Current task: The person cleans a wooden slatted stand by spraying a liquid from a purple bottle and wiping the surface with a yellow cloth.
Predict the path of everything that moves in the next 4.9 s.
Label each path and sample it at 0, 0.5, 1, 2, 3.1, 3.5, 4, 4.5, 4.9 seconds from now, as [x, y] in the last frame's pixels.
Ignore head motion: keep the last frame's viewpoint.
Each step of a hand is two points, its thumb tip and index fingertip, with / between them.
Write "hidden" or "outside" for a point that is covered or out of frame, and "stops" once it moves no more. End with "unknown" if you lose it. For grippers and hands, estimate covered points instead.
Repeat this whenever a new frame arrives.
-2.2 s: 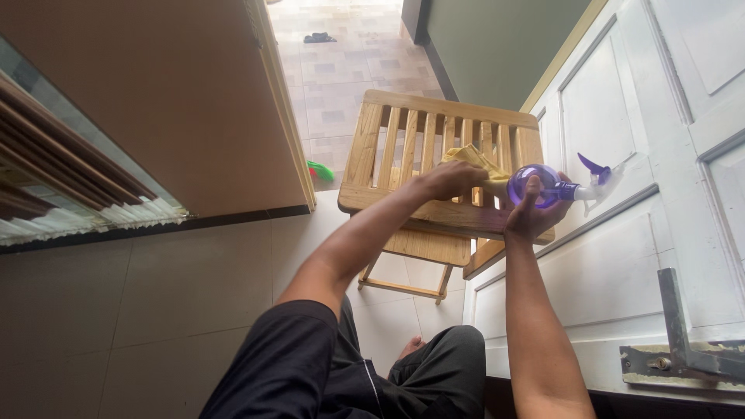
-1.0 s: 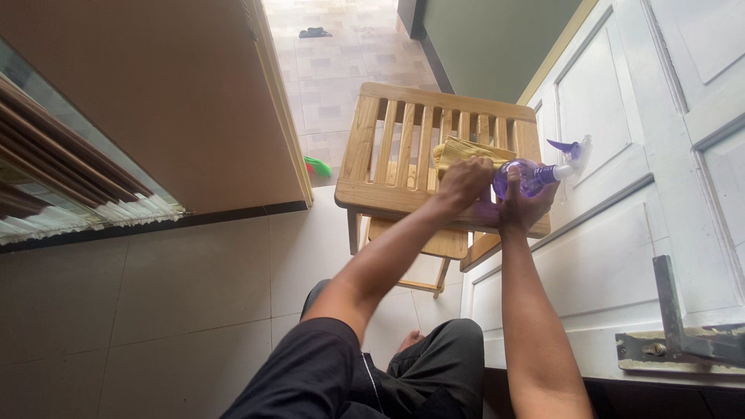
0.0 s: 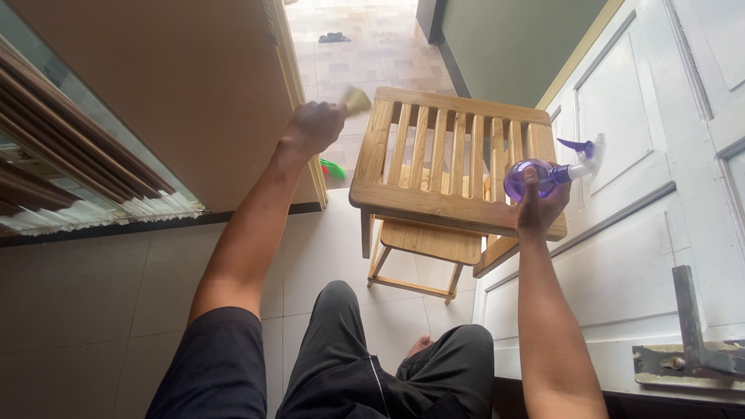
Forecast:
purple spray bottle: [541, 179] [519, 177] [523, 180] [519, 189] [518, 190] [527, 185] [523, 185] [527, 193] [524, 187]
yellow cloth: [354, 101] [424, 142] [462, 147] [441, 128] [463, 126] [464, 155] [451, 99] [463, 166] [403, 197]
left hand: [337, 116]/[339, 111] [447, 151]/[440, 155] [441, 149]/[444, 149] [419, 123]/[426, 121] [451, 148]/[461, 133] [452, 171]/[461, 176] [430, 109]/[436, 103] [439, 187]/[456, 177] [381, 211]/[400, 204]
right hand: [530, 170]/[549, 163] [503, 170]/[524, 162] [526, 170]/[530, 165] [547, 160]/[520, 161] [537, 152]/[542, 156] [518, 177]/[531, 173] [515, 175]/[526, 172] [518, 178]/[532, 176] [516, 175]/[533, 172]

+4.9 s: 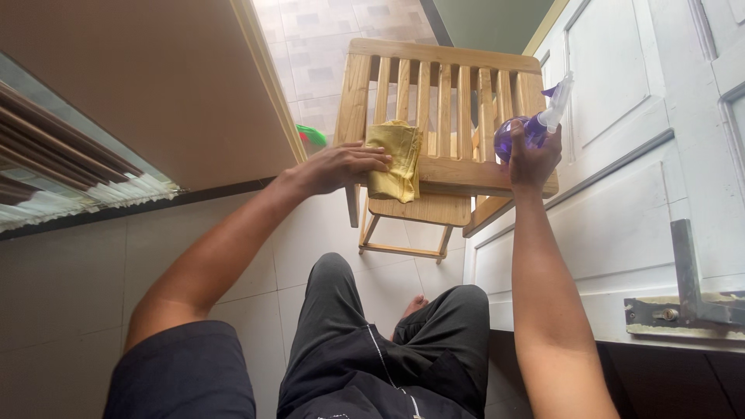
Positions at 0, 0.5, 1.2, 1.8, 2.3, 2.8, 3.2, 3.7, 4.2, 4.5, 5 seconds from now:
purple spray bottle: [525, 135] [442, 104] [402, 103] [402, 103] [390, 102] [384, 102] [383, 96] [381, 101] [385, 97] stops
yellow cloth: [393, 161] [435, 178] [424, 183] [418, 185] [469, 160] [453, 173] [418, 144] [478, 141] [416, 178] [486, 163] [400, 161]
left hand: [372, 178]/[391, 168] [409, 191]/[428, 187] [405, 174]/[415, 164] [402, 180]/[408, 162] [402, 126]/[377, 74] [392, 127]/[378, 81] [396, 119]/[374, 74] [396, 119]/[374, 75] [399, 116]/[374, 73] stops
right hand: [516, 122]/[534, 117] [433, 96]/[446, 87] [394, 120]/[438, 75] [417, 194]/[424, 176] [463, 168]/[469, 151] [452, 180]/[463, 172] [422, 151]/[425, 147] [471, 152]/[484, 159] [411, 193]/[419, 179] [471, 176]/[486, 172] [392, 165]/[404, 163]

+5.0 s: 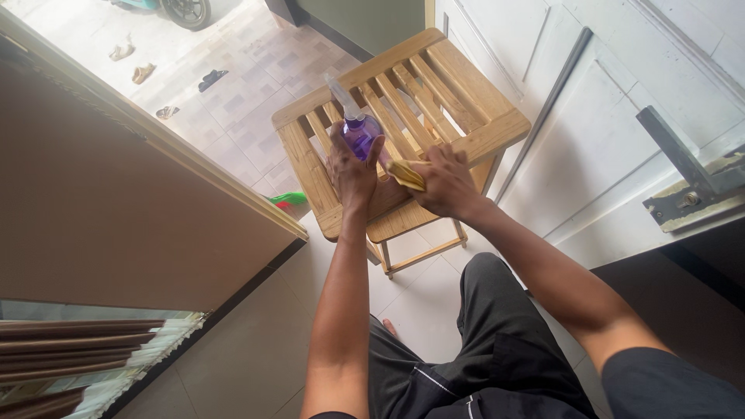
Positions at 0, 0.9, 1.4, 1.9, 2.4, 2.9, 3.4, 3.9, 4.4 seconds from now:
yellow cloth: [410, 173] [442, 166] [490, 96] [443, 163] [481, 98] [410, 171] [465, 148] [439, 113] [433, 104]
right hand: [406, 182]/[414, 173] [440, 176]/[448, 167] [466, 103]/[480, 99] [440, 173]/[453, 167] [459, 109]/[474, 107] [405, 184]/[409, 177] [463, 150]/[477, 151] [420, 123]/[433, 117] [412, 123]/[428, 114]

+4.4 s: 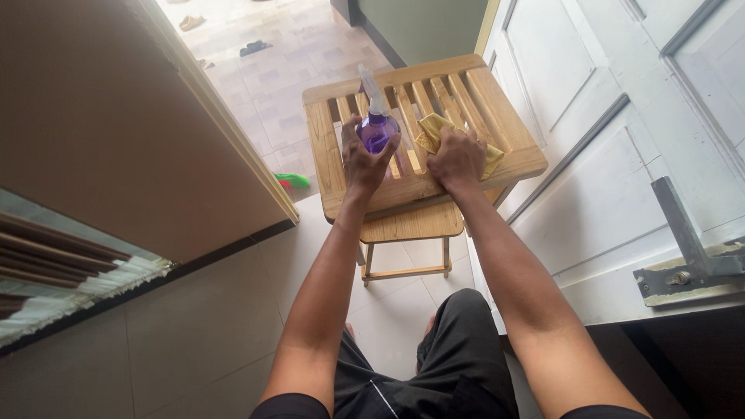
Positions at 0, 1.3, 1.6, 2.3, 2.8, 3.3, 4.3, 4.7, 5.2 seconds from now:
purple spray bottle: [378, 127] [371, 138] [374, 138] [371, 138] [366, 139] [364, 141] [359, 149] stops
yellow cloth: [449, 136] [431, 133] [437, 142] [510, 117] [438, 150] [436, 146] [469, 130] [421, 192] [473, 135]
left hand: [397, 136]/[358, 112] [382, 128]/[369, 121] [378, 123]/[367, 120] [374, 124]/[365, 120] [369, 126]/[360, 123] [365, 126]/[360, 129] [368, 138]/[336, 102] [364, 135]/[349, 116] [365, 139]/[344, 115]
right hand: [423, 146]/[442, 143] [424, 140]/[439, 129] [421, 155]/[431, 150] [499, 130]/[504, 128] [428, 163]/[429, 149] [428, 159]/[428, 147] [464, 149]/[480, 144] [424, 206]/[424, 196] [468, 153]/[481, 149]

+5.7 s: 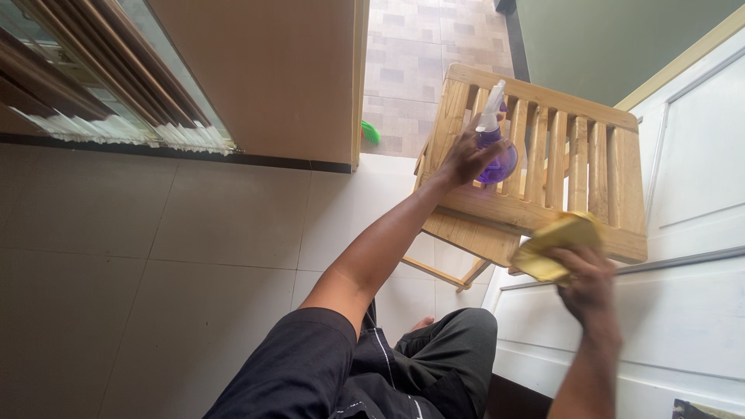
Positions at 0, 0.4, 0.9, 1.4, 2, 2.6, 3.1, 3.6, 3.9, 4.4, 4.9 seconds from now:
purple spray bottle: [492, 152] [493, 152] [493, 151] [489, 155] [494, 164] [482, 145] [578, 164] [603, 217] [631, 219] [614, 206] [603, 211]
yellow cloth: [555, 246] [675, 232] [579, 224] [728, 204] [516, 225] [526, 195] [497, 181] [550, 188] [519, 191] [520, 178] [408, 108]
left hand: [504, 143]/[500, 119] [505, 142]/[505, 126] [503, 142]/[504, 138] [501, 144]/[500, 140] [506, 147]/[507, 147] [489, 131]/[489, 123] [583, 174]/[577, 140] [550, 213]/[561, 169] [510, 221]/[520, 170] [508, 192]/[510, 161] [433, 137]/[418, 98]
right hand: [552, 262]/[550, 249] [653, 245]/[670, 245] [558, 231]/[577, 219] [710, 217]/[717, 222] [520, 241]/[519, 229] [503, 225]/[518, 195] [563, 168]/[597, 126] [654, 205]/[649, 182] [682, 212]/[690, 193] [607, 194]/[657, 181] [607, 198]/[650, 188]

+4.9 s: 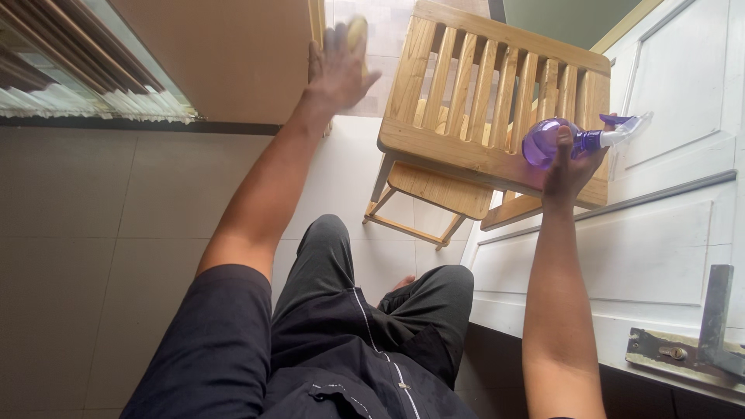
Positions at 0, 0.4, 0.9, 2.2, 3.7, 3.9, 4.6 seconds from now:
yellow cloth: [356, 41] [473, 133] [444, 63] [420, 57] [466, 60] [451, 61] [501, 112]
left hand: [387, 74]/[368, 29] [474, 149]/[480, 103] [460, 85]/[444, 36] [430, 80]/[421, 40] [453, 64]/[452, 58] [437, 70]/[431, 67] [491, 121]/[502, 106]

